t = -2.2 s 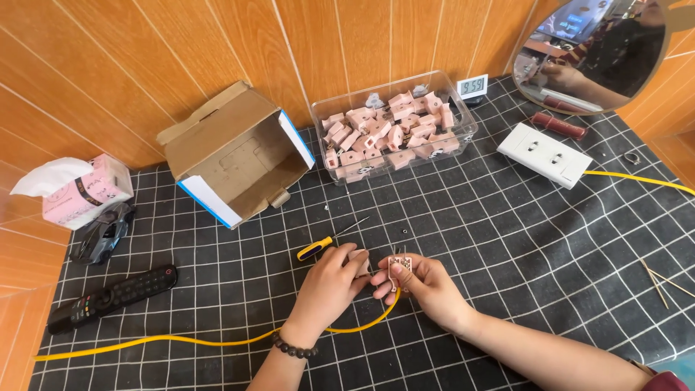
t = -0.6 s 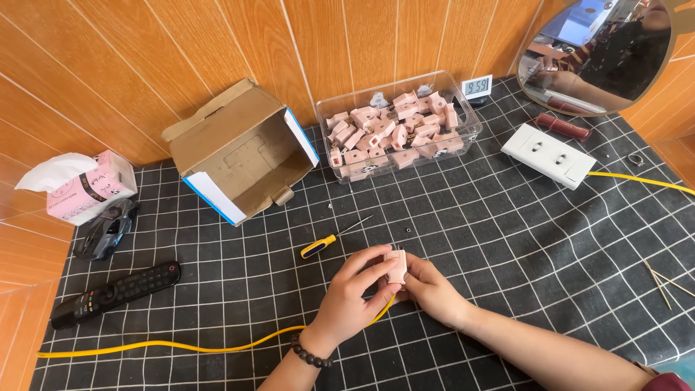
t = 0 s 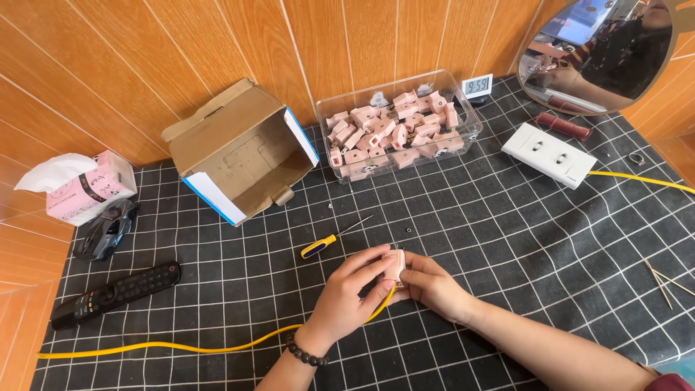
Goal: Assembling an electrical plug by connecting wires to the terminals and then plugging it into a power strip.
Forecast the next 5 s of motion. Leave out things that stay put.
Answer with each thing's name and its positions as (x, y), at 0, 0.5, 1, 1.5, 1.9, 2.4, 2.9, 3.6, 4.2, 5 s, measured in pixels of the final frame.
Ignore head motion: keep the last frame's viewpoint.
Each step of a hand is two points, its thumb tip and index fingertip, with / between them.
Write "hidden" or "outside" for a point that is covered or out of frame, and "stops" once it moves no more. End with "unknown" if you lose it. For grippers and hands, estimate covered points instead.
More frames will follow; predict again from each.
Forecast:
pink two-prong plug body: (399, 266) (405, 261) (405, 260) (394, 277) (391, 289) (389, 294) (386, 306) (385, 315) (386, 316) (390, 301)
pink plug cover: (393, 265) (399, 261) (400, 260) (392, 279) (391, 295) (389, 300) (386, 312) (385, 322) (386, 321) (390, 306)
left hand: (391, 282)/(395, 258) (395, 286)/(398, 257) (396, 282)/(402, 255) (389, 272)/(397, 265) (387, 267)/(383, 234) (397, 294)/(400, 270) (381, 264)/(378, 238) (401, 247)/(400, 218) (400, 270)/(414, 253) (375, 283)/(374, 279)
right hand: (395, 269)/(379, 268) (391, 269)/(381, 266) (388, 265)/(380, 272) (380, 289)/(376, 293) (380, 307)/(375, 303) (378, 311)/(375, 311) (377, 326)/(366, 309) (375, 336)/(365, 316) (377, 335)/(366, 318) (380, 319)/(370, 302)

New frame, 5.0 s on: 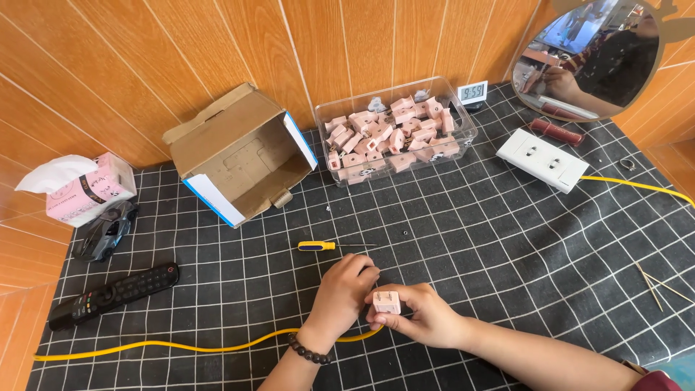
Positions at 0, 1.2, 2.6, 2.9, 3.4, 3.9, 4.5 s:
pink two-prong plug body: (387, 302) (390, 263) (383, 267) stops
pink plug cover: (387, 307) (390, 265) (382, 270) stops
left hand: (372, 285)/(372, 281) (373, 268)/(376, 264) (385, 276)/(383, 261) (384, 275)/(383, 262) (358, 256)/(360, 245) (323, 253)/(325, 233) (338, 248)/(334, 233)
right hand: (377, 320)/(368, 303) (385, 278)/(379, 245) (379, 284)/(384, 278) stops

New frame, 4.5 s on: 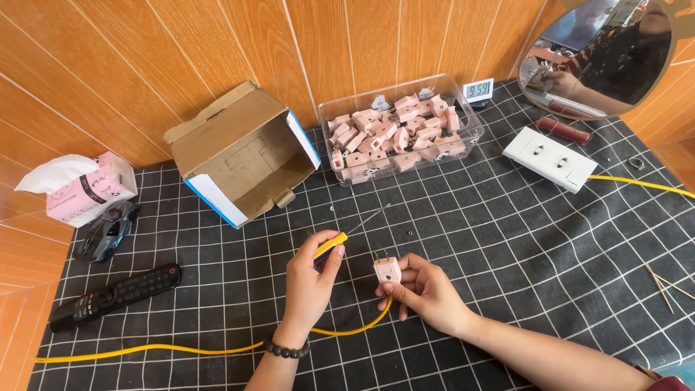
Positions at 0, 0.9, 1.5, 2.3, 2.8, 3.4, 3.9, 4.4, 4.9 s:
pink two-prong plug body: (388, 270) (406, 237) (407, 239) (407, 237) (385, 262) (380, 266) (361, 258) (373, 267) (382, 271)
pink plug cover: (388, 274) (406, 239) (404, 241) (403, 239) (385, 264) (380, 268) (360, 260) (372, 269) (381, 274)
yellow cable: (215, 352) (222, 322) (222, 321) (222, 321) (215, 354) (214, 362) (209, 366) stops
yellow-handled screwdriver: (341, 238) (360, 266) (362, 267) (354, 262) (370, 275) (363, 272) (341, 260) (354, 269) (363, 273)
left hand: (342, 251)/(339, 235) (361, 273)/(359, 259) (363, 278)/(365, 274) (354, 270)/(355, 258) (388, 279)/(381, 266) (383, 272)/(381, 262) (361, 258)/(362, 263) (373, 265)/(372, 264) (380, 276)/(382, 266)
right hand: (386, 287)/(385, 277) (402, 248)/(402, 246) (399, 252)/(406, 248) (400, 248)/(404, 247) (386, 277)/(386, 276) (383, 286)/(371, 258) (410, 250)/(406, 238) (412, 240)/(415, 238) (389, 271)/(382, 274)

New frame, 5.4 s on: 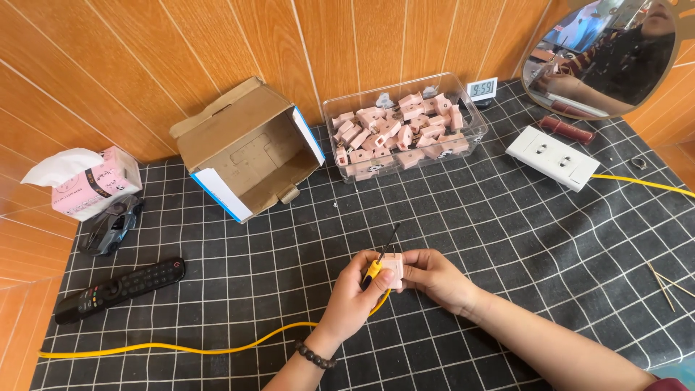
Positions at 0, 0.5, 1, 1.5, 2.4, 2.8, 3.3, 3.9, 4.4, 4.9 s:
pink two-prong plug body: (392, 269) (389, 267) (385, 263) (388, 262) (390, 264) (395, 277) (387, 269) (421, 222) (417, 222) (412, 225)
pink plug cover: (390, 272) (387, 269) (384, 265) (388, 266) (389, 268) (392, 279) (386, 272) (421, 225) (415, 225) (409, 228)
yellow cable: (217, 352) (217, 352) (218, 352) (218, 351) (216, 351) (216, 349) (213, 351) (226, 305) stops
yellow-handled screwdriver: (375, 267) (372, 264) (369, 261) (370, 259) (371, 259) (375, 266) (367, 259) (354, 247) (367, 261) (367, 259)
left hand: (390, 272)/(389, 264) (387, 269)/(386, 262) (385, 265)/(382, 257) (388, 269)/(380, 258) (390, 271)/(384, 262) (395, 281)/(391, 267) (386, 272)/(381, 264) (351, 260)/(351, 244) (368, 267)/(362, 257) (367, 268)/(359, 245)
right hand: (395, 268)/(383, 269) (398, 262)/(387, 266) (401, 257)/(381, 257) (390, 285)/(377, 262) (391, 285)/(392, 271) (403, 273)/(394, 273) (403, 276)/(389, 268) (415, 235)/(418, 230) (411, 237)/(418, 233) (407, 238)/(414, 232)

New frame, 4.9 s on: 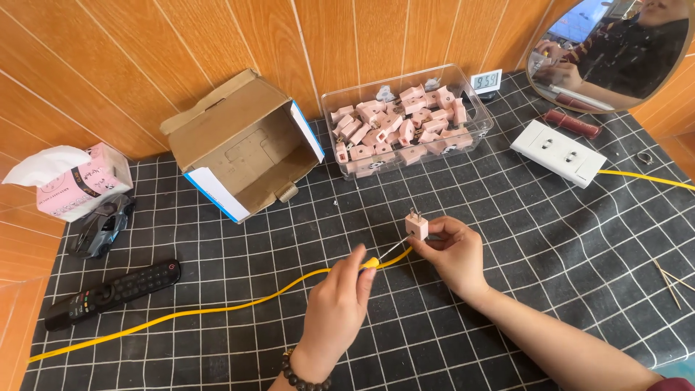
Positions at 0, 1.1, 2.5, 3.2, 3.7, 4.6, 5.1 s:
yellow cable: (226, 310) (221, 310) (222, 315) (223, 317) (225, 316) (226, 315) (229, 326)
left hand: (372, 274)/(363, 250) (368, 273)/(384, 265) (367, 269)/(367, 257) (358, 270)/(374, 272) (362, 266)/(367, 249) (367, 268)/(374, 247) (363, 271)/(374, 275)

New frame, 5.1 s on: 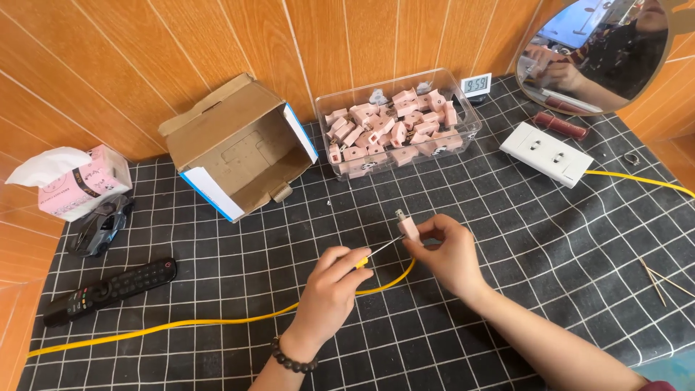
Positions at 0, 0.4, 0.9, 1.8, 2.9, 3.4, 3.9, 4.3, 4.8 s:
pink two-prong plug body: (408, 229) (408, 229) (404, 234) (400, 236) (391, 280) (334, 242) (354, 257) (359, 274) (368, 282)
pink plug cover: (405, 231) (405, 231) (400, 236) (398, 238) (391, 283) (334, 245) (354, 260) hidden hidden
yellow cable: (225, 321) (224, 315) (223, 330) (220, 333) (212, 328) (176, 292) (191, 306) (201, 320) (207, 332)
yellow-handled screwdriver: (362, 262) (355, 263) (361, 260) (336, 244) (279, 263) stops
white power strip: (546, 154) (546, 154) (546, 154) (546, 154) (546, 154) (542, 156) (403, 276) (384, 286) (388, 283)
left hand: (356, 268)/(367, 272) (342, 250)/(363, 266) (362, 266)/(365, 256) (330, 249)/(338, 237) (386, 286)/(394, 265) (325, 235)/(329, 228) (354, 257)/(347, 240) (370, 282)/(366, 265) (381, 289)/(373, 271)
right hand: (406, 242)/(413, 238) (408, 241)/(417, 234) (399, 248)/(410, 242) (397, 251)/(404, 240) (387, 275)/(388, 282) (542, 180)/(568, 150) (424, 298)/(413, 251) (406, 311)/(392, 259) (406, 309)/(391, 257)

